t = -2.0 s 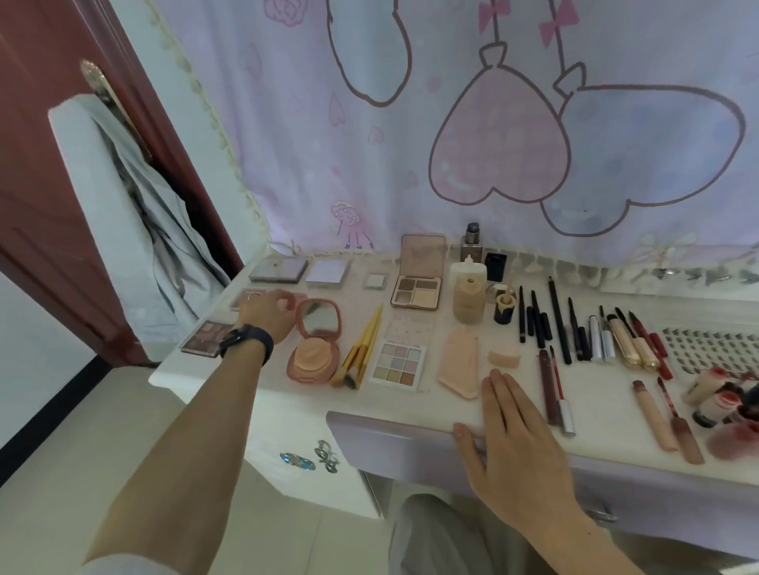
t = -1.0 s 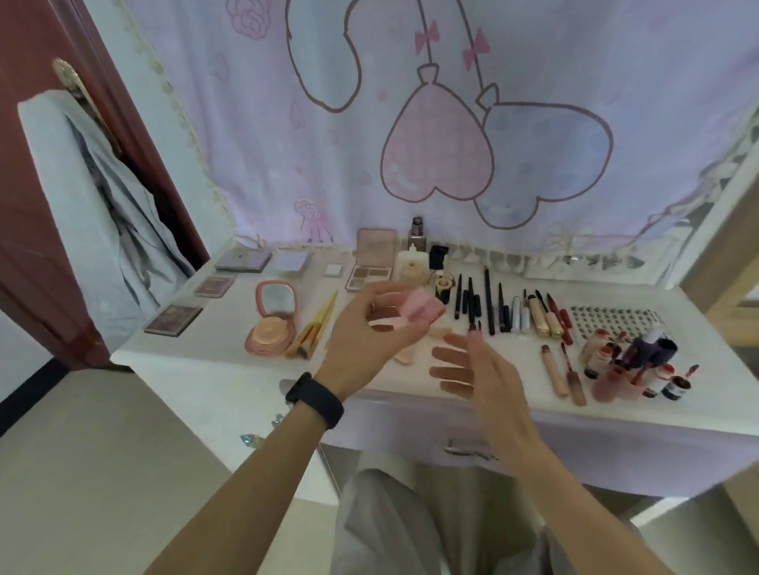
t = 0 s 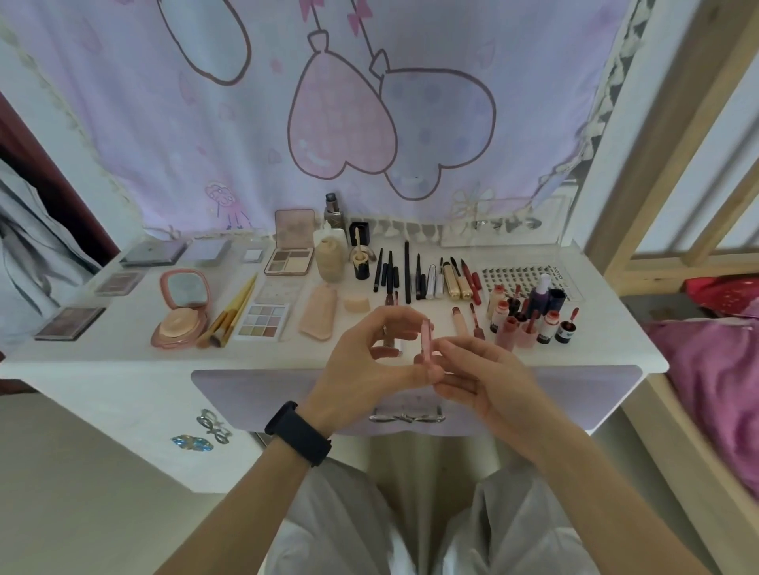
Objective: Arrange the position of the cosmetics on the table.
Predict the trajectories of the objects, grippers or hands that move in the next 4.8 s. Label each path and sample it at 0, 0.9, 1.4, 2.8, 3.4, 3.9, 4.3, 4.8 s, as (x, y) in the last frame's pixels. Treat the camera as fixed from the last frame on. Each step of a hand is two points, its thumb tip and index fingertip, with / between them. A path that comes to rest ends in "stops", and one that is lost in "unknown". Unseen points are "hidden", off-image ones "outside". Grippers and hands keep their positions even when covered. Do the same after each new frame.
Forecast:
small pink blush compact: (427, 344) (399, 352) (417, 347) (400, 331) (367, 320) (357, 308) (359, 322) (342, 335)
left hand: (442, 367)/(425, 319) (398, 318)/(408, 352) (412, 346)/(402, 333) (406, 336)/(396, 306) (367, 326)/(366, 298) (337, 311)/(344, 287) (347, 333)/(350, 306) (354, 352)/(338, 305)
right hand: (442, 346)/(427, 346) (410, 380)/(413, 355) (411, 369)/(418, 347) (412, 337)/(400, 313) (369, 332)/(367, 311) (387, 293)/(372, 286) (393, 299)/(380, 297) (380, 302)/(370, 302)

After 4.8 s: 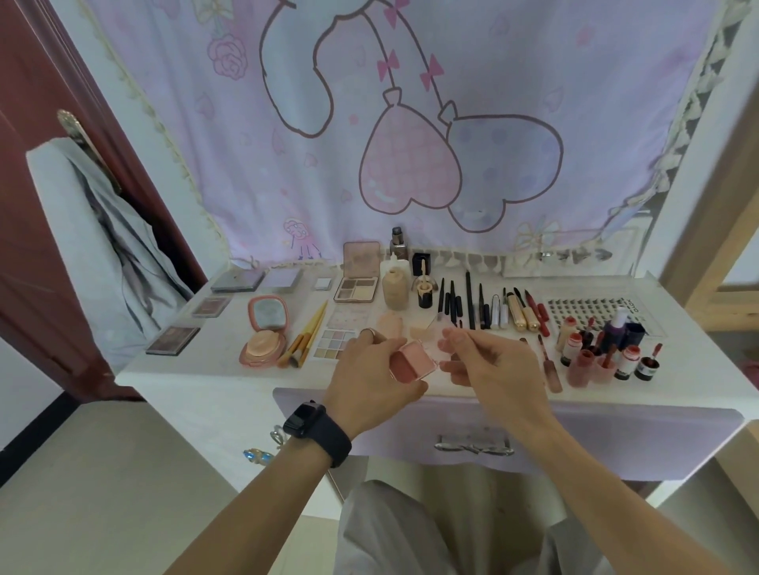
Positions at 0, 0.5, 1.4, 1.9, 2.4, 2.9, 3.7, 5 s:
small pink blush compact: (414, 362) (394, 363) (275, 276) (298, 293) (301, 312) stops
white mirrored powder palette: (281, 279) (281, 279) (281, 279) (281, 279) (281, 279) (281, 279) (288, 272) (370, 291)
left hand: (426, 378)/(409, 333) (406, 375)/(398, 329) (290, 263)/(274, 273) (311, 282)/(290, 285) (314, 302)/(294, 294) (285, 278)/(274, 286) (296, 277)/(275, 277) (361, 315)/(367, 286)
right hand: (453, 331)/(443, 331) (420, 339)/(410, 337) (381, 403)/(412, 374) (385, 403)/(413, 363) (384, 402)/(413, 359) (382, 400)/(412, 358) (383, 402)/(412, 359) (392, 377)/(405, 348)

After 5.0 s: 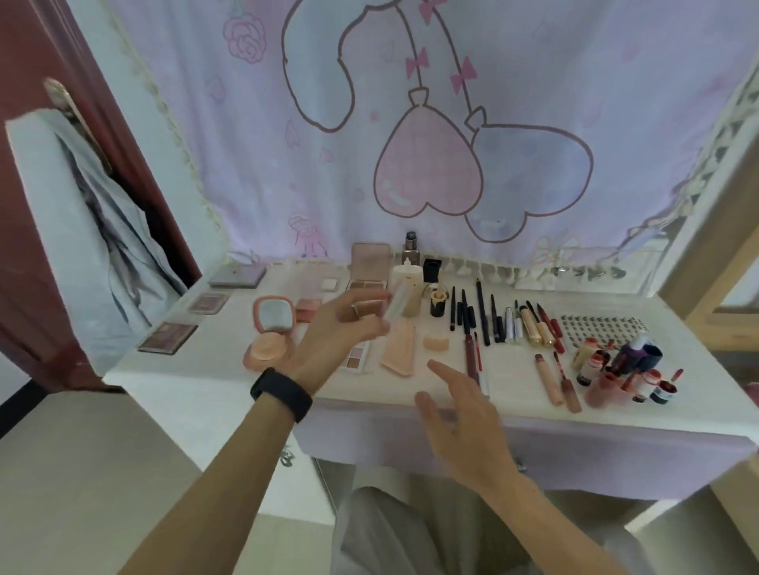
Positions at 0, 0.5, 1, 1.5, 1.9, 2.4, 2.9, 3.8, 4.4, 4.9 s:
white mirrored powder palette: (397, 302) (500, 369) (525, 388) (519, 383) (519, 385) (511, 378) (490, 346) (489, 350) (474, 321) (476, 315)
left hand: (389, 328)/(392, 295) (508, 392)/(478, 334) (546, 426)/(514, 336) (522, 368)/(509, 364) (521, 382)/(512, 360) (509, 368)/(509, 369) (489, 329)/(488, 346) (485, 353)/(473, 314) (488, 346)/(458, 278) (488, 337)/(456, 281)
right hand: (416, 393)/(424, 361) (509, 377)/(504, 380) (524, 390)/(512, 368) (531, 400)/(510, 372) (522, 397)/(510, 357) (513, 381)/(493, 354) (486, 366)/(477, 332) (494, 369)/(464, 347) (486, 353)/(462, 332) (488, 341)/(467, 311)

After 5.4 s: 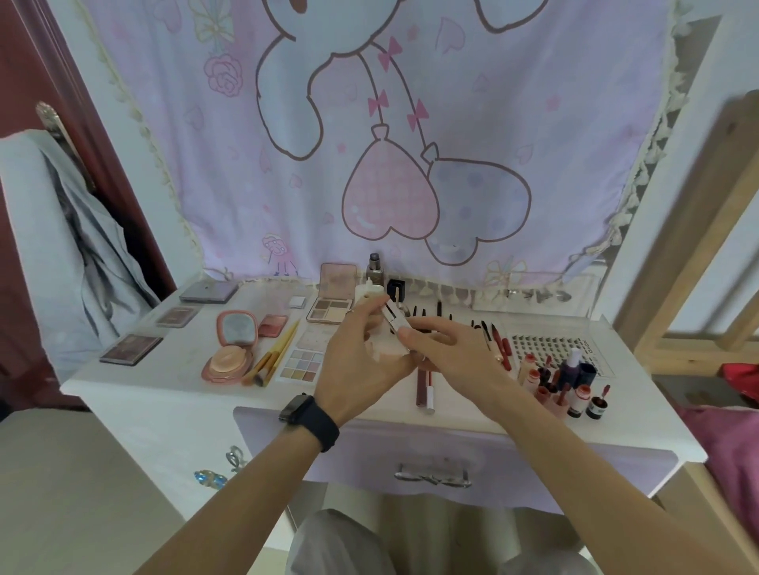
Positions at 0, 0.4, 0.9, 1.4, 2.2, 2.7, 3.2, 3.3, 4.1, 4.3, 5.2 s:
white mirrored powder palette: (398, 322) (394, 330) (389, 344) (376, 342) (181, 286) (230, 271) (252, 283) (255, 284) stops
left hand: (424, 351)/(390, 294) (411, 358)/(372, 301) (387, 377)/(376, 317) (381, 376)/(373, 319) (211, 294)/(174, 283) (245, 280)/(229, 282) (262, 296)/(241, 293) (265, 299)/(244, 294) (237, 280)/(229, 293) (190, 295)/(192, 296) (137, 348)/(113, 344)
right hand: (400, 327)/(397, 320) (409, 315)/(391, 319) (416, 317)/(394, 340) (405, 296)/(380, 325) (329, 408)/(370, 350) (334, 406)/(384, 379) (336, 409)/(382, 377) (336, 409)/(381, 376) (334, 405)/(371, 369) (313, 402)/(317, 381) (268, 429)/(252, 403)

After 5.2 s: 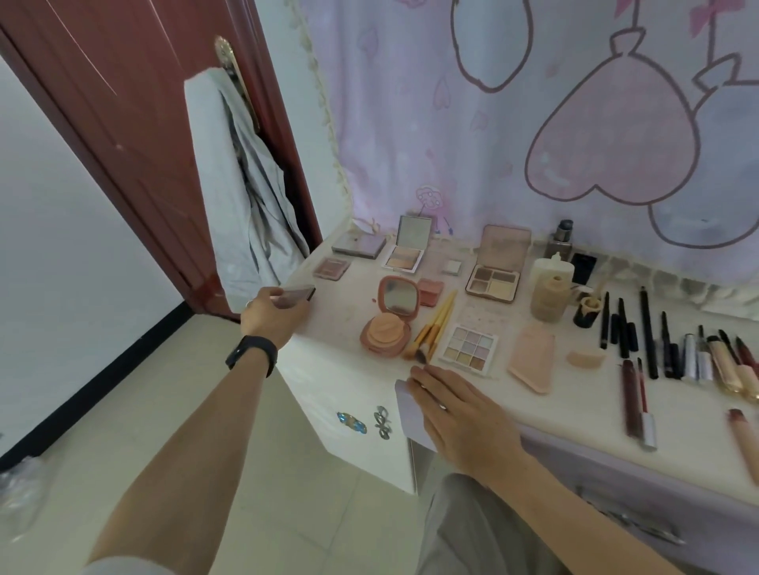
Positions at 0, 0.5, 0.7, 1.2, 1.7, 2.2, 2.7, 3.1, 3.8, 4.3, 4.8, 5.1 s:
dark nine-pan eyeshadow palette: (294, 296) (380, 287) (511, 340) (721, 443) (736, 482) (719, 470) (705, 447) (700, 454) (694, 467) (642, 454) (640, 466) (633, 460)
left hand: (305, 301)/(284, 292) (389, 309)/(360, 267) (516, 376)/(488, 295) outside/(702, 383) outside/(753, 416) outside/(709, 413) (735, 449)/(713, 415) (720, 500)/(692, 396) (742, 522)/(689, 407) (648, 495)/(620, 391) (633, 501)/(632, 403) (651, 501)/(630, 398)
right hand: (429, 411)/(414, 380) (451, 375)/(440, 365) (575, 344)/(538, 346) (728, 463)/(724, 472) outside/(704, 471) outside/(699, 456) (730, 466)/(685, 417) (747, 446)/(681, 427) (713, 471)/(681, 454) (731, 424)/(685, 425) (722, 441)/(665, 422) (713, 429)/(658, 414)

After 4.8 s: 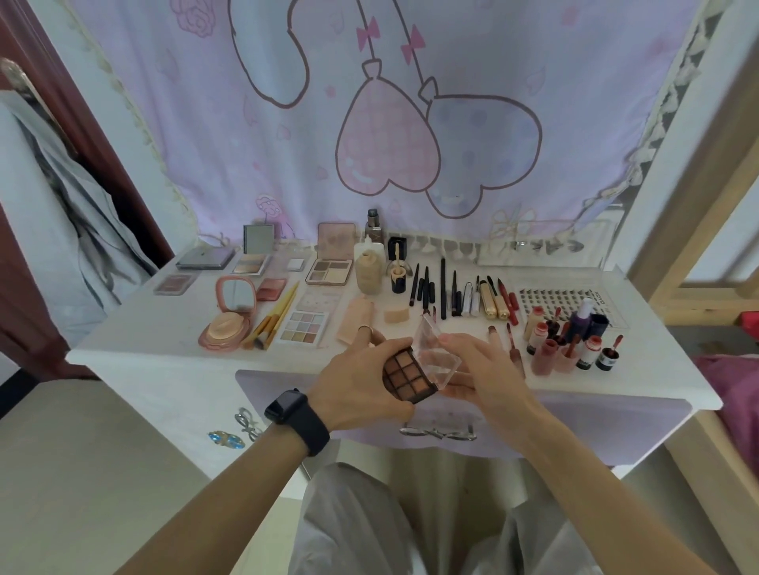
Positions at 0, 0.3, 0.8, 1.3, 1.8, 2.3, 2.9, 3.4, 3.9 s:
dark nine-pan eyeshadow palette: (409, 375) (401, 370) (207, 353) (147, 338) (182, 331) (182, 330) (173, 332) stops
left hand: (413, 405)/(412, 334) (418, 398)/(405, 328) (234, 349)/(199, 317) (169, 328)/(134, 316) (206, 325)/(175, 324) (203, 327)/(164, 316) (141, 321)/(126, 312) (167, 276)/(161, 272) (171, 283)/(170, 290)
right hand: (439, 334)/(421, 337) (432, 327)/(415, 332) (364, 384)/(362, 362) (357, 380)/(377, 364) (356, 380)/(380, 364) (355, 381)/(377, 363) (249, 391)/(230, 369) (240, 385)/(226, 374) (235, 382)/(224, 374)

